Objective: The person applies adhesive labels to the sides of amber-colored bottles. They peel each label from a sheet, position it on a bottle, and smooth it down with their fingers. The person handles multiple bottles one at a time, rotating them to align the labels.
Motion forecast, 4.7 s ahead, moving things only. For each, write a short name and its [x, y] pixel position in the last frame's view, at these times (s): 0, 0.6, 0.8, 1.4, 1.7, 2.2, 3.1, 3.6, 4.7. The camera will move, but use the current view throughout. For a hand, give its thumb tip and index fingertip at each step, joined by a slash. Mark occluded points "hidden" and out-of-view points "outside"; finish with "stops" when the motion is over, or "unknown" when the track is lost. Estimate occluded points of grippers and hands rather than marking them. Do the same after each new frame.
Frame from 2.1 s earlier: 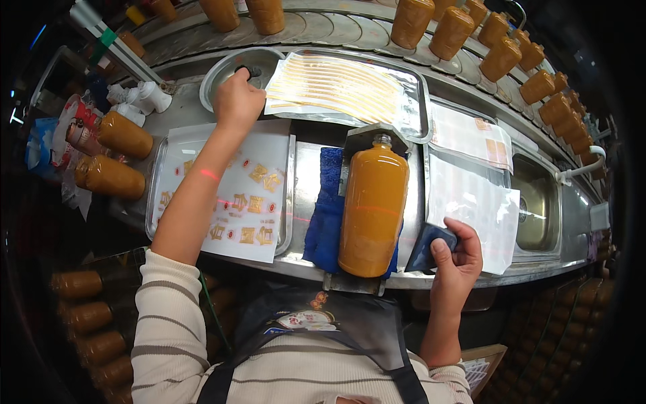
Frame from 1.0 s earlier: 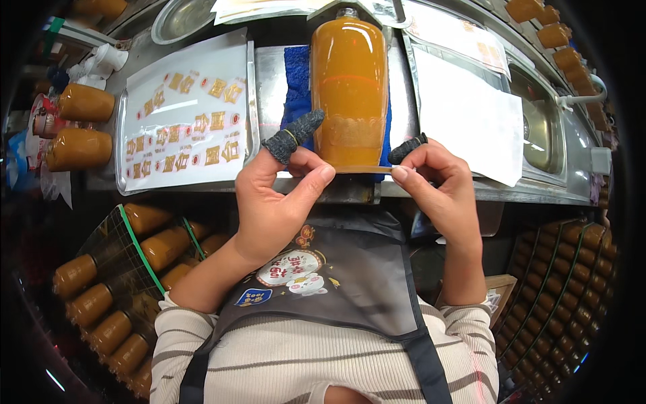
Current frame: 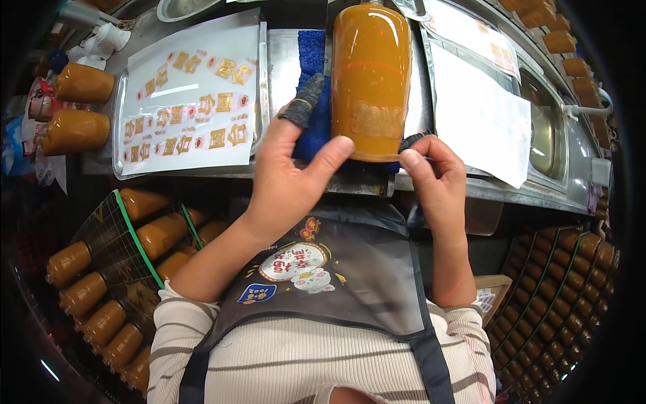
thin gold label strip: [376, 158] [370, 159] [370, 159] [374, 159] [360, 152] [366, 153] [365, 155] [368, 159] [371, 155]
dark blue squeegee: [415, 213] [400, 211] [400, 212] [402, 211] [406, 216] [399, 211] [414, 209] [424, 222] [413, 213]
left hand: [346, 141]/[326, 94] [360, 153]/[345, 112] [360, 154]/[346, 113] [357, 154]/[343, 120] [354, 188]/[350, 150] [342, 192]/[314, 195] [348, 181]/[362, 162] [333, 181]/[327, 136] [351, 154]/[370, 99]
right hand: [396, 156]/[408, 167] [376, 157]/[400, 166] [377, 156]/[402, 165] [381, 155]/[403, 165] [381, 154]/[401, 162] [379, 153]/[401, 163] [396, 155]/[401, 158] [404, 166]/[408, 168] [396, 158]/[400, 159]

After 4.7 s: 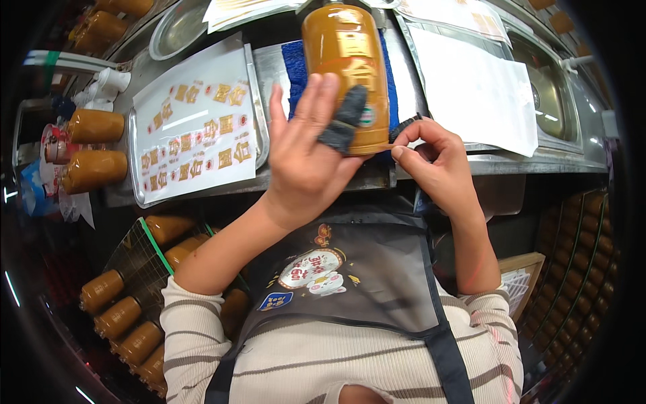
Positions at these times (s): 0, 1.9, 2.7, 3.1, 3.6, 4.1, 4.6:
thin gold label strip: [370, 149] hidden [370, 152] [392, 146] [366, 152] [365, 148] [356, 152]
dark blue squeegee: [422, 200] [429, 196] [428, 198] [424, 194] [427, 200] [427, 194] [405, 204]
left hand: [351, 152]/[355, 96] [363, 168]/[374, 152] [338, 183]/[332, 164] [370, 153]/[381, 121] [331, 180]/[324, 158] [354, 167]/[371, 147] [340, 176]/[320, 136]

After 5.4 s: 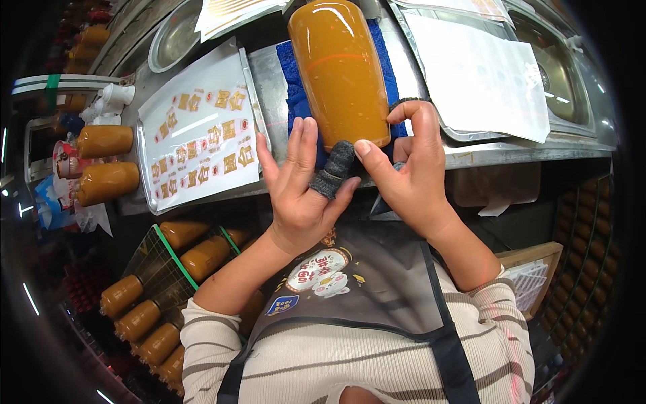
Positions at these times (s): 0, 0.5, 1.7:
dark blue squeegee: [383, 202] [389, 204] [408, 207]
left hand: [348, 180]/[337, 156] [342, 181]/[329, 155] [358, 175]/[361, 155]
right hand: [362, 145]/[393, 117] [366, 149]/[388, 122] [408, 159]/[408, 133]

